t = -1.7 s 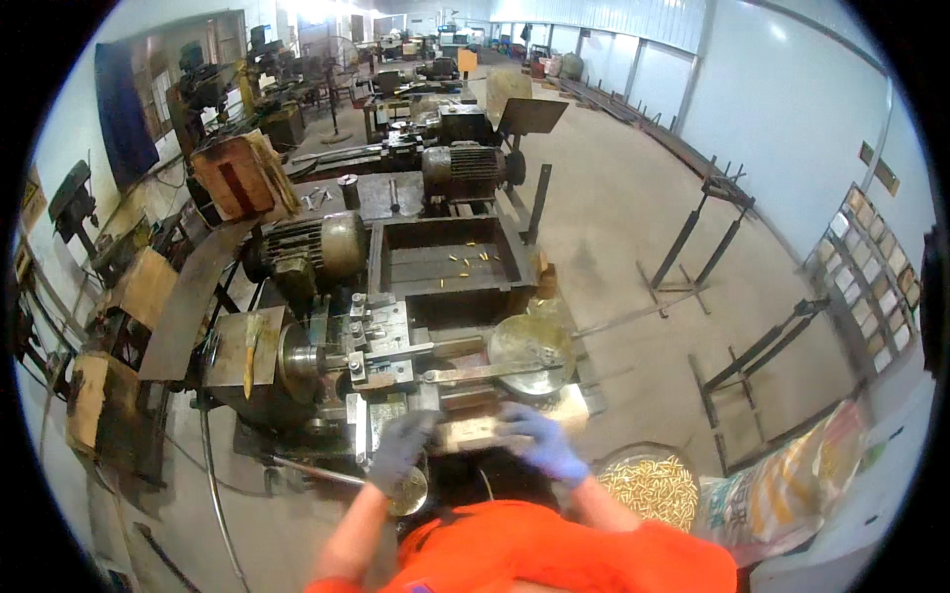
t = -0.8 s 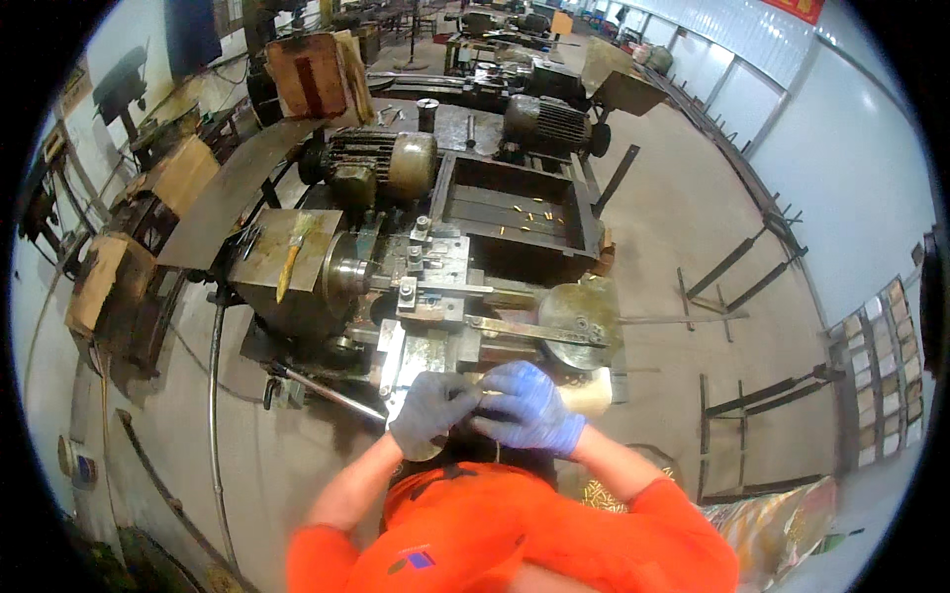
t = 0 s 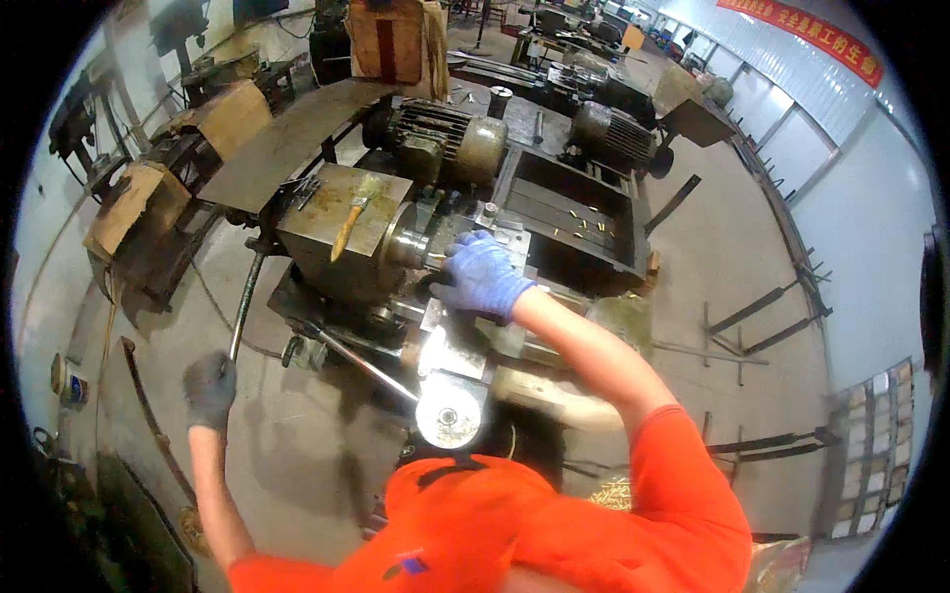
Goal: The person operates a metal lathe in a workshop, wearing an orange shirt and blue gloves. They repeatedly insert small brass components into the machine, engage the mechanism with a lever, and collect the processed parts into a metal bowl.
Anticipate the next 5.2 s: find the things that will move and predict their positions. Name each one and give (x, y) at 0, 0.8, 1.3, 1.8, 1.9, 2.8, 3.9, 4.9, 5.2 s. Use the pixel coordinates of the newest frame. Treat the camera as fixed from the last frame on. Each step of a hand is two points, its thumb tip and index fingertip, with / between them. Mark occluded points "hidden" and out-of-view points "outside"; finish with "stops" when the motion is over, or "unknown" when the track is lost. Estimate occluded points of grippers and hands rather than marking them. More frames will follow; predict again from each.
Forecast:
long steel clamping lever: (237, 332) (235, 341) (211, 352) (204, 315) (206, 310) (197, 336) stops
T-handled feed lever with large disc: (701, 354) (701, 354) (701, 354) (701, 354) (701, 354) (701, 354) (673, 405) (661, 446) (658, 447)
lathe carriage with tool holders: (502, 252) (502, 252) (502, 252) (502, 252) (502, 252) (502, 252) (468, 268) stops
left hand: (235, 364)/(229, 361) (232, 415)/(225, 411) (191, 427)/(186, 422) (181, 381)/(176, 377) (183, 367)/(178, 361) (278, 356)/(274, 351) (308, 301)/(306, 301) stops
right hand: (436, 291)/(454, 270) (422, 288)/(439, 273) (416, 290)/(446, 273) (432, 283)/(450, 271) (445, 279)/(461, 269) (637, 383)/(646, 386) (692, 429)/(702, 432) (679, 505)/(686, 511) (675, 510)/(681, 517)

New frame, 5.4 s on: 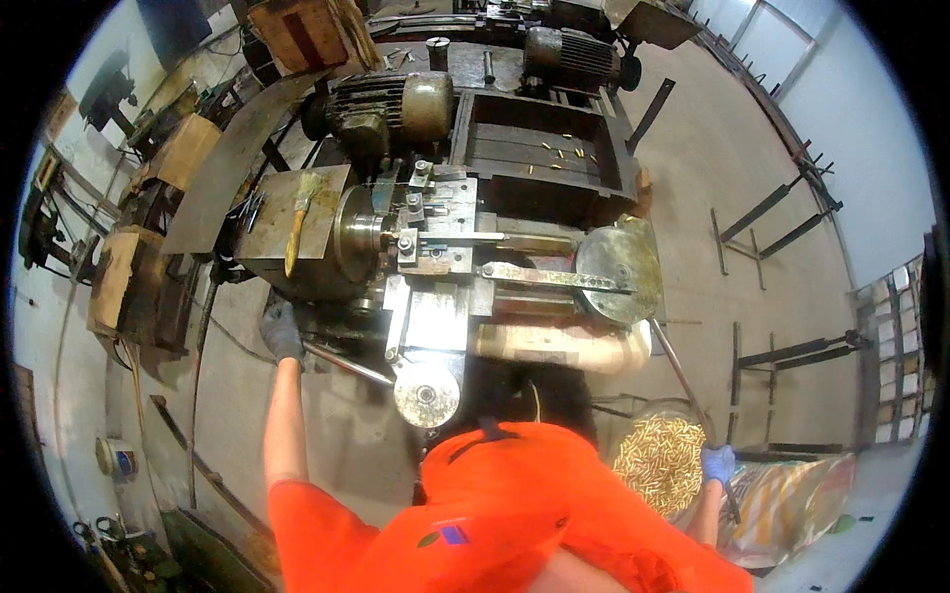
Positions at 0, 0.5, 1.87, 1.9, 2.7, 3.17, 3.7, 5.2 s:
short steel lever with round hub: (337, 359) (333, 363) (328, 424) (328, 424) (329, 426) (329, 427) (340, 423) (338, 424)
T-handled feed lever with large disc: (681, 378) (676, 357) (694, 353) (695, 353) (691, 354) (687, 355) (688, 356) (686, 365)
lathe carriage with tool holders: (442, 225) (432, 229) (424, 252) (424, 252) stops
left hand: (287, 304)/(286, 306) (290, 314)/(288, 317) (276, 416)/(279, 417) (277, 416)/(279, 418) (278, 415)/(279, 416) (278, 421)/(280, 421) (324, 395)/(323, 393) (325, 395)/(325, 394)
right hand: (708, 446)/(716, 452) (693, 390)/(707, 382) (739, 392)/(746, 392) (739, 392)/(746, 392) (733, 399)/(741, 400) (732, 400)/(739, 403) (729, 401)/(737, 404) (724, 413)/(732, 418)

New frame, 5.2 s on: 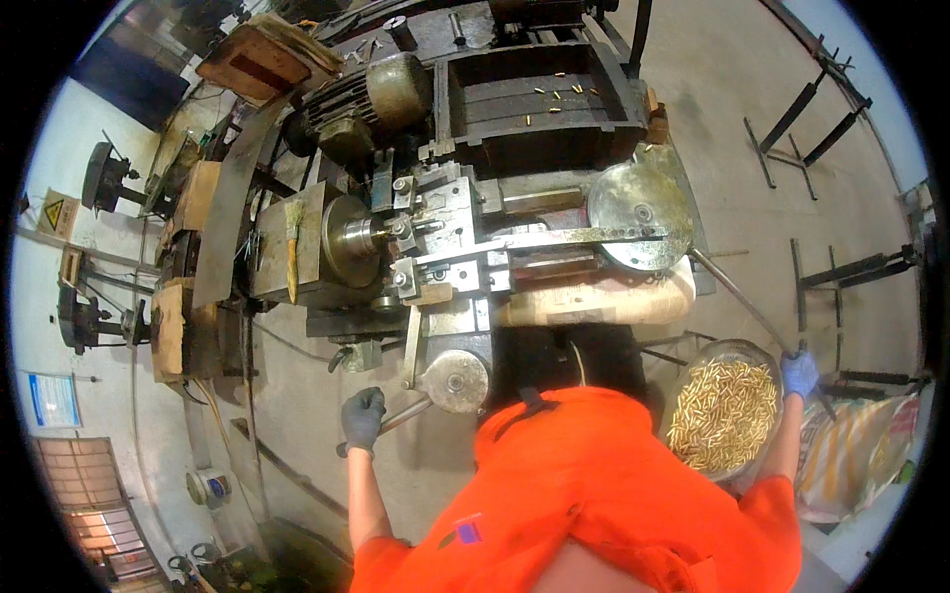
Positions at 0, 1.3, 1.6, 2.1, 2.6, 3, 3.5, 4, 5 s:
short steel lever with round hub: (389, 424) (391, 423) (392, 424) (391, 424) (391, 424) (391, 424) (388, 426) (390, 440) (428, 483)
T-handled feed lever with large disc: (744, 302) (742, 312) (740, 314) (736, 318) (734, 321) (733, 326) (720, 300) (722, 193) (736, 231)
lathe carriage with tool holders: (442, 231) (445, 228) (445, 228) (445, 229) (446, 228) (448, 228) (442, 234) (448, 245) (443, 269)
left hand: (379, 395)/(380, 392) (379, 395)/(379, 391) (379, 394)/(379, 391) (380, 393)/(380, 391) (380, 393)/(380, 391) (380, 393)/(380, 391) (356, 404)/(358, 402) (356, 429)/(358, 430) (407, 489)/(414, 495)
right hand: (789, 353)/(798, 358) (782, 369)/(793, 374) (779, 375)/(790, 381) (776, 381)/(784, 389) (768, 389)/(776, 398) (764, 397)/(775, 404) (746, 335)/(760, 323) (751, 185)/(761, 169) (770, 225)/(780, 229)

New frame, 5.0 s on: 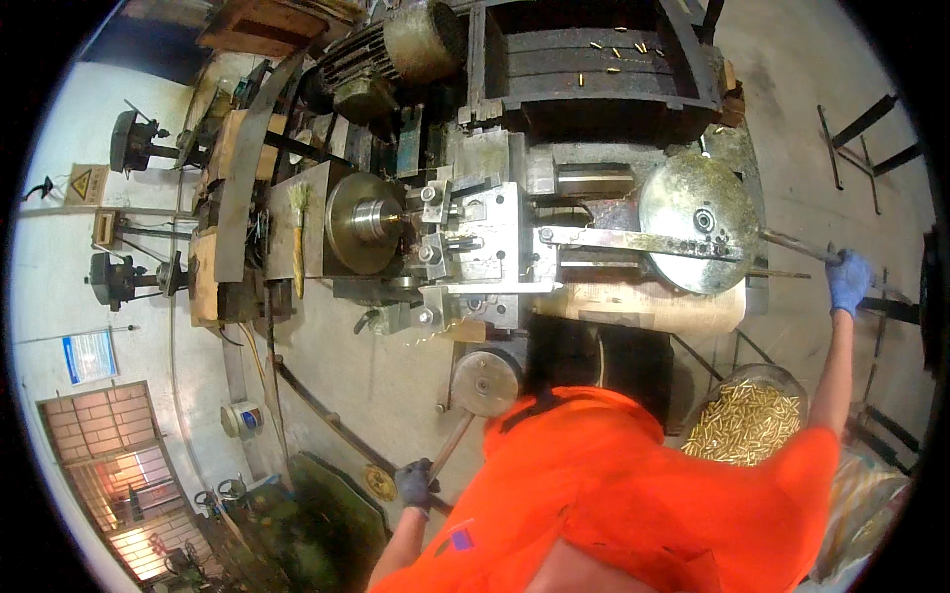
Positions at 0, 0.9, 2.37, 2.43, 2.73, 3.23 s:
short steel lever with round hub: (447, 451) (448, 442) (456, 430) (456, 430) (456, 430) (451, 437)
T-handled feed lever with large disc: (799, 246) (794, 266) (786, 298) (786, 299) (787, 301) (799, 313)
lathe carriage with tool holders: (478, 248) (480, 242) (497, 218) (497, 218) (498, 219) (491, 231)
left hand: (425, 460)/(431, 465) (427, 456)/(434, 466) (401, 405)/(397, 411) (407, 417)/(402, 420) (419, 431)/(411, 434) (464, 428)/(456, 410)
right hand: (834, 252)/(843, 259) (827, 279)/(836, 293) (801, 339)/(812, 347) (802, 340)/(812, 348) (807, 347)/(817, 349) (830, 387)/(835, 398)

